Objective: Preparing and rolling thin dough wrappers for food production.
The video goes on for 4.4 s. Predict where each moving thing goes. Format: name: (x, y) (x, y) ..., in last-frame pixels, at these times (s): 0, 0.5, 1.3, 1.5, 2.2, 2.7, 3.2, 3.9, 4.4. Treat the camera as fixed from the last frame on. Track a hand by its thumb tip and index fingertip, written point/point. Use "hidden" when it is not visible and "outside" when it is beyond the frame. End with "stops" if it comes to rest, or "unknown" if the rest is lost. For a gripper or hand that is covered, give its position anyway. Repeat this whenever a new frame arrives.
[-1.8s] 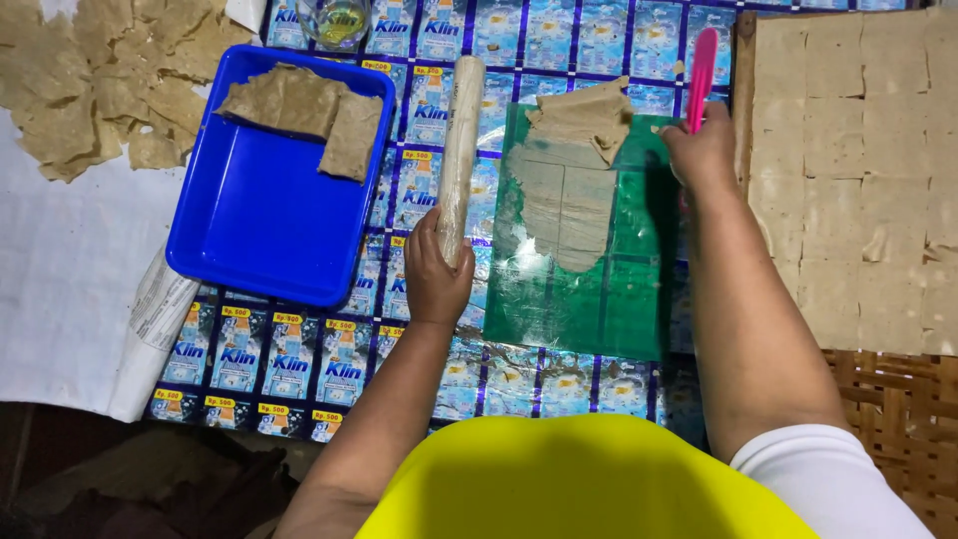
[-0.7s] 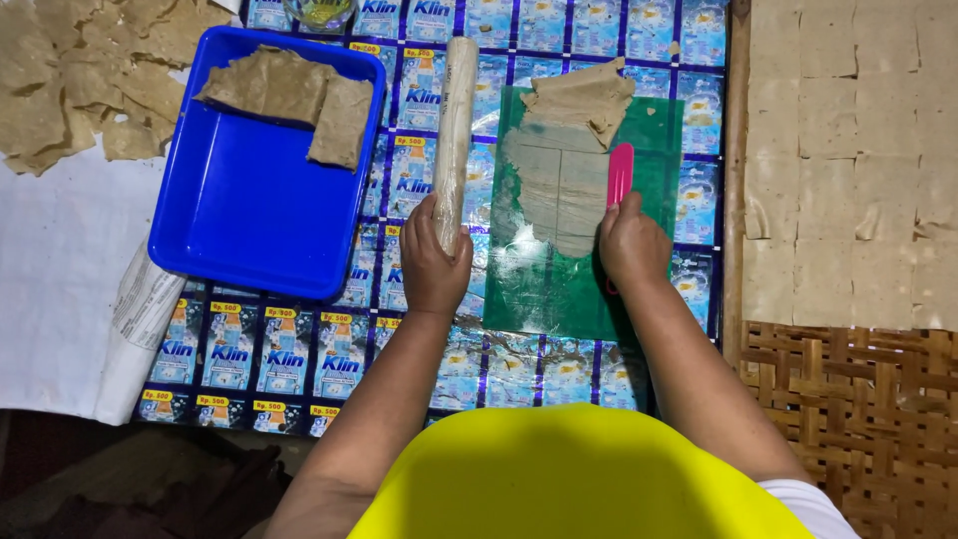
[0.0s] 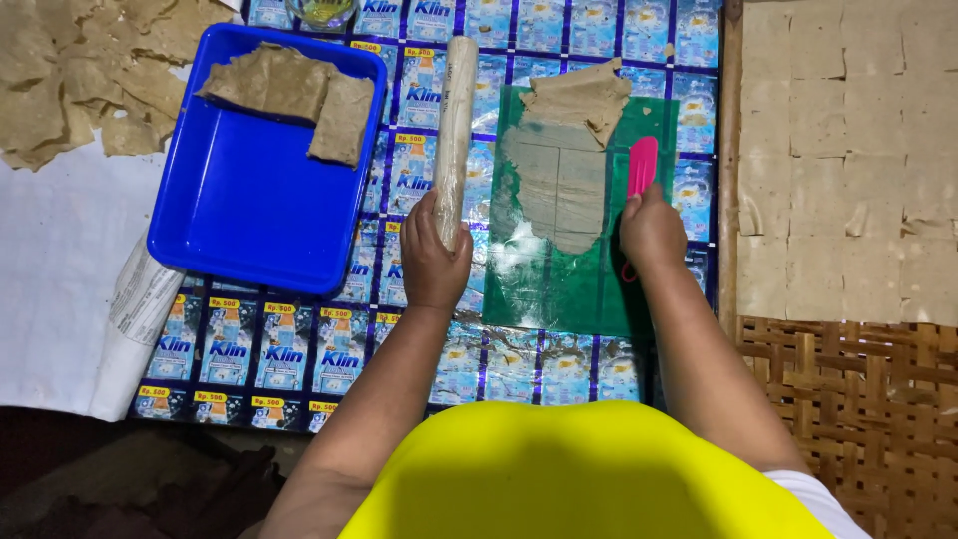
pink plastic spatula: (636, 201) (593, 298) (660, 273) (657, 234) (652, 243) stops
rectangular dough wrapper: (579, 190) (579, 190) (579, 190) (591, 179) (540, 156) (596, 229) (692, 304) (811, 345) (804, 343)
left hand: (463, 226)/(432, 190) (463, 225)/(431, 189) (542, 234)/(507, 178) (597, 244)/(580, 180) (526, 144)/(532, 133) (552, 175)/(612, 195) (672, 256)/(704, 281) (772, 283)/(768, 288) (762, 285)/(757, 268)
right hand: (635, 197)/(646, 201) (593, 290)/(591, 303) (660, 283)/(637, 256) (647, 241)/(632, 221) (647, 252)/(650, 219) (671, 202)/(619, 215) (762, 292)/(720, 286) (851, 377)/(838, 356) (808, 383)/(816, 363)

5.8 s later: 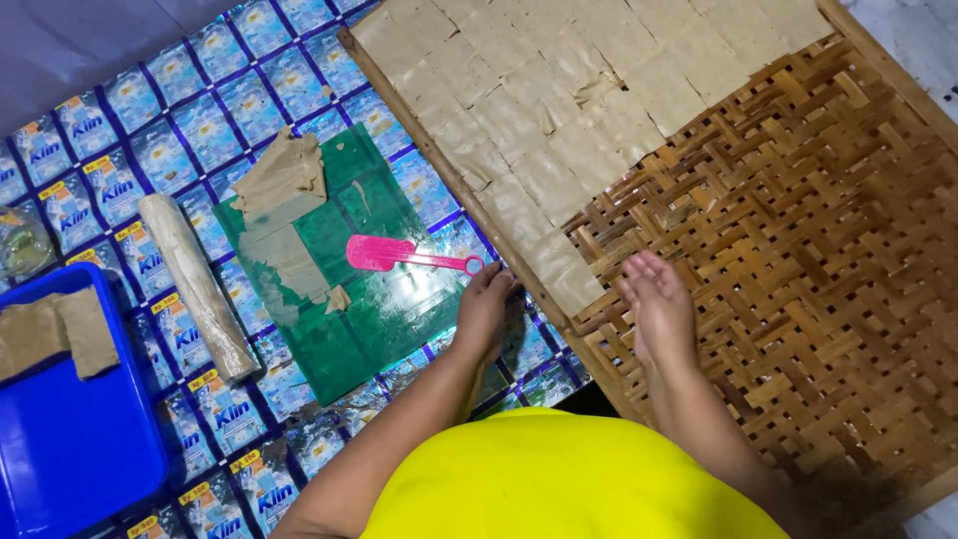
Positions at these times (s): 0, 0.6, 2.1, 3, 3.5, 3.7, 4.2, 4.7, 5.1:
pink plastic spatula: (407, 256) (407, 256) (407, 256) (448, 269) (419, 297) (362, 253) (382, 205) (412, 159) (422, 180)
ragged dough sheet: (278, 192) (278, 192) (278, 192) (278, 192) (278, 192) (278, 192) (302, 186) (330, 180) (332, 201)
small dough offcut: hidden hidden hidden hidden hidden hidden hidden (377, 128) (352, 137)
woven bamboo tray: (689, 177) (689, 177) (653, 167) (596, 166) stops
left hand: (506, 272)/(508, 261) (500, 279)/(508, 269) (478, 254)/(490, 241) (350, 348)/(330, 322) (340, 353)/(316, 328) (339, 353)/(313, 327) (298, 274)/(279, 239) (306, 183)/(300, 158) (327, 232)/(334, 202)
right hand: (638, 270)/(643, 251) (758, 98)/(760, 99) (830, 48)/(844, 55) (468, 286)/(454, 264) (435, 299)/(410, 290) (377, 265)/(358, 256) (390, 206)/(398, 211) (419, 172)/(412, 159) (424, 196)/(425, 191)

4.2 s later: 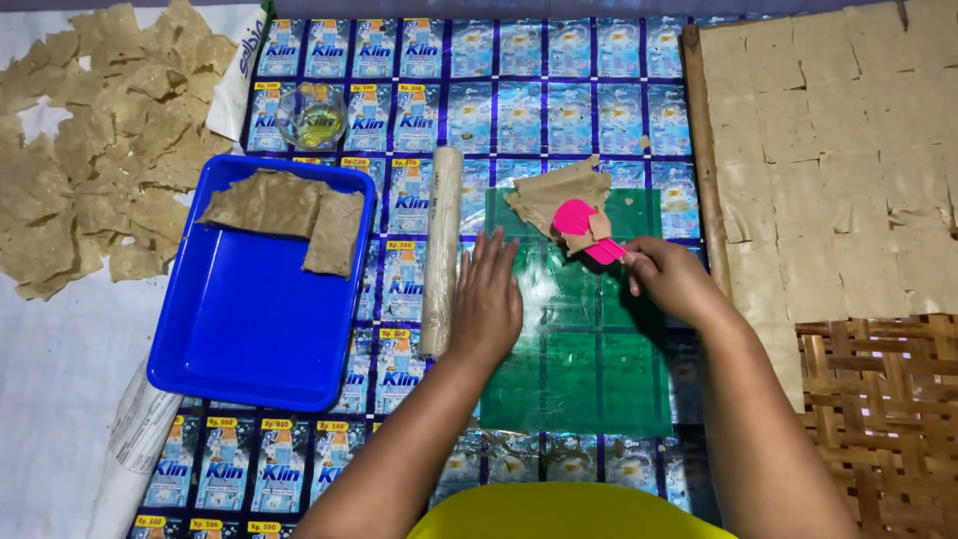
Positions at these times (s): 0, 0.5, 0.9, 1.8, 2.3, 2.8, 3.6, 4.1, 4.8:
pink plastic spatula: (611, 250) (663, 216) (661, 240) (605, 251) (556, 251) (573, 267) (559, 418) stops
wooden rolling pin: (440, 252) (440, 252) (440, 252) (440, 252) (440, 252) (440, 252) (440, 252) (440, 252) (505, 267)
ragged dough sheet: (557, 202) (575, 202) (576, 228) (577, 231) (575, 231) (573, 231) (580, 238) (571, 233) (573, 247)
small dough offcut: hidden (655, 179) (623, 179) stops
left hand: (512, 280)/(513, 241) (549, 194)/(556, 170) (550, 251)/(573, 227) (577, 245)/(573, 198) (537, 252)/(536, 211) (525, 220)/(524, 193) (566, 248)/(577, 194) (553, 249)/(565, 217) (467, 327)/(457, 274)
right hand: (624, 258)/(623, 263) (666, 236)/(661, 219) (655, 261)/(655, 254) (604, 262)/(619, 262) (555, 268)/(567, 265) (569, 278)/(575, 275) (583, 331)/(589, 301) (572, 247)/(574, 219) (598, 202)/(596, 176)

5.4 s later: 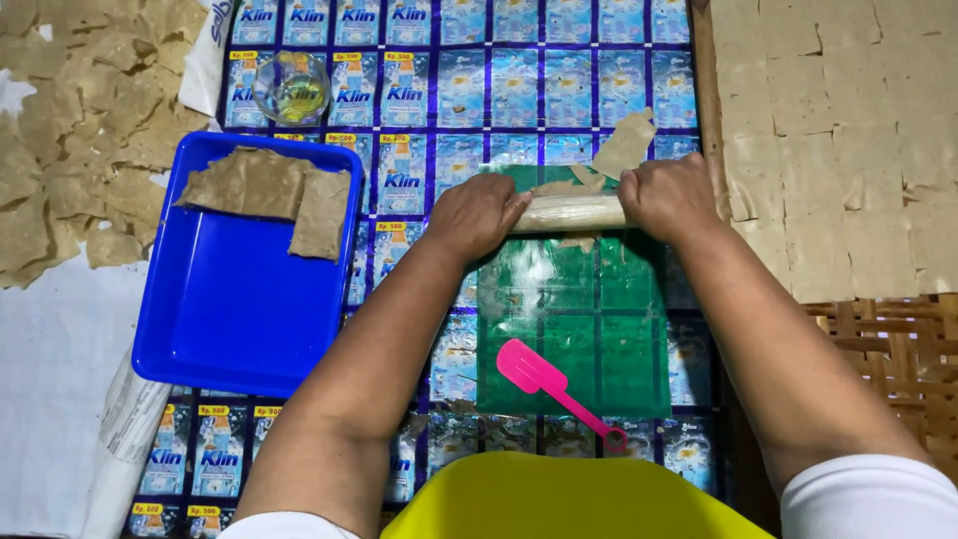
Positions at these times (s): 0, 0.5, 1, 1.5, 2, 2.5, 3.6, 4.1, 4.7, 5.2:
wooden rolling pin: (569, 213) (574, 203) (562, 209) (551, 226) (546, 215) (547, 215) (545, 209) (541, 236) (538, 244) (542, 219)
left hand: (525, 199)/(508, 201) (525, 152)/(510, 168) (504, 172)/(497, 188) (493, 202)/(489, 171) (488, 175)/(484, 140) (486, 186)/(485, 148) (485, 165)/(480, 125) (489, 218)/(481, 186) (492, 224)/(482, 192) (495, 169)/(482, 134)
right hand: (627, 173)/(642, 194) (637, 177)/(650, 202) (621, 173)/(635, 197) (609, 198)/(610, 157) (605, 184)/(605, 137) (598, 181)/(599, 140) (584, 156)/(595, 109) (587, 210)/(592, 171) (580, 216)/(594, 176) (575, 161)/(590, 122)

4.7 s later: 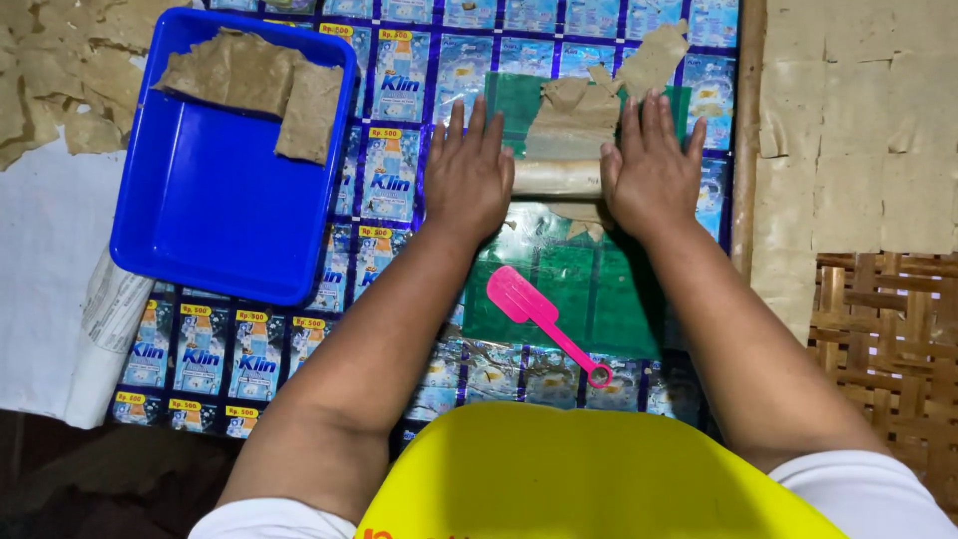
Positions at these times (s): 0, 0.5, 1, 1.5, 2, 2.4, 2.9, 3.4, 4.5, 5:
wooden rolling pin: (558, 178) (567, 150) (580, 175) (544, 191) (574, 168) (564, 201) (560, 190) (564, 185) (550, 200) (546, 236)
left hand: (508, 151)/(498, 111) (516, 83)/(502, 36) (541, 117)/(557, 52) (500, 136)/(497, 79) (517, 96)/(496, 49) (508, 160)/(499, 116) (512, 148)/(499, 107) (506, 151)/(498, 102) (504, 166)/(488, 128) (496, 248)/(488, 200)
right hand: (610, 146)/(632, 98) (613, 78)/(636, 26) (605, 229)/(619, 165) (568, 225)/(605, 168) (616, 128)/(629, 77) (609, 190)/(628, 141) (602, 176)/(633, 125) (607, 164)/(626, 114) (586, 181)/(622, 132) (592, 255)/(613, 196)

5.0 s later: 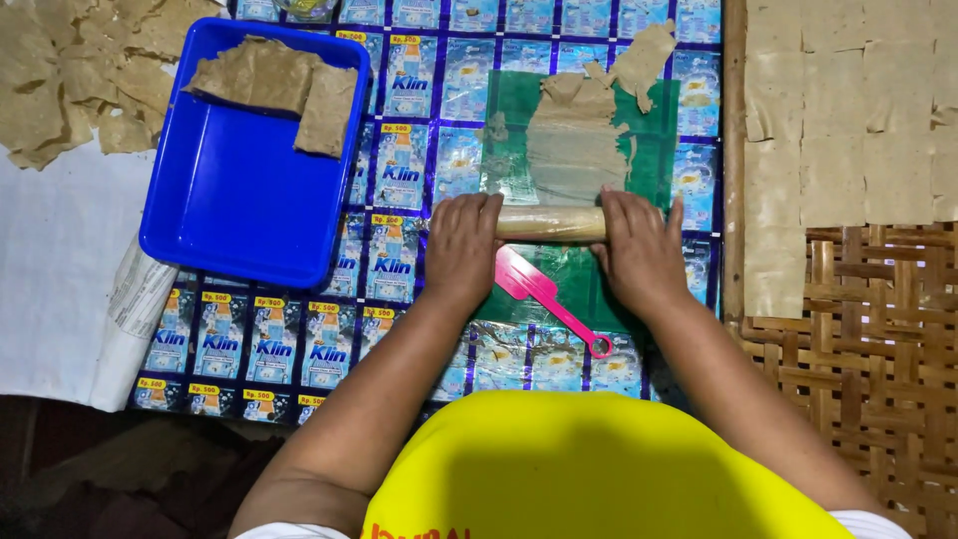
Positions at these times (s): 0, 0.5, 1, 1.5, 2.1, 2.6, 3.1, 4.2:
pink plastic spatula: (548, 298) (548, 298) (548, 298) (548, 298) (548, 298) (548, 298) (552, 296) (724, 129)
wooden rolling pin: (551, 223) (582, 173) (574, 227) (568, 131) (571, 133) (572, 207) (479, 117) (448, 116)
left hand: (502, 236)/(495, 189) (551, 131)/(539, 104) (519, 243)/(502, 186) (527, 73)/(505, 27) (525, 85)/(505, 31) (517, 222)/(509, 176) (461, 203)/(423, 179) (442, 195)/(418, 170)
right hand: (596, 242)/(616, 183) (621, 200)/(645, 147) (603, 281)/(631, 221) (608, 98)/(640, 50) (608, 98)/(636, 43) (587, 256)/(622, 200) (568, 318)/(549, 281) (700, 134)/(706, 138)

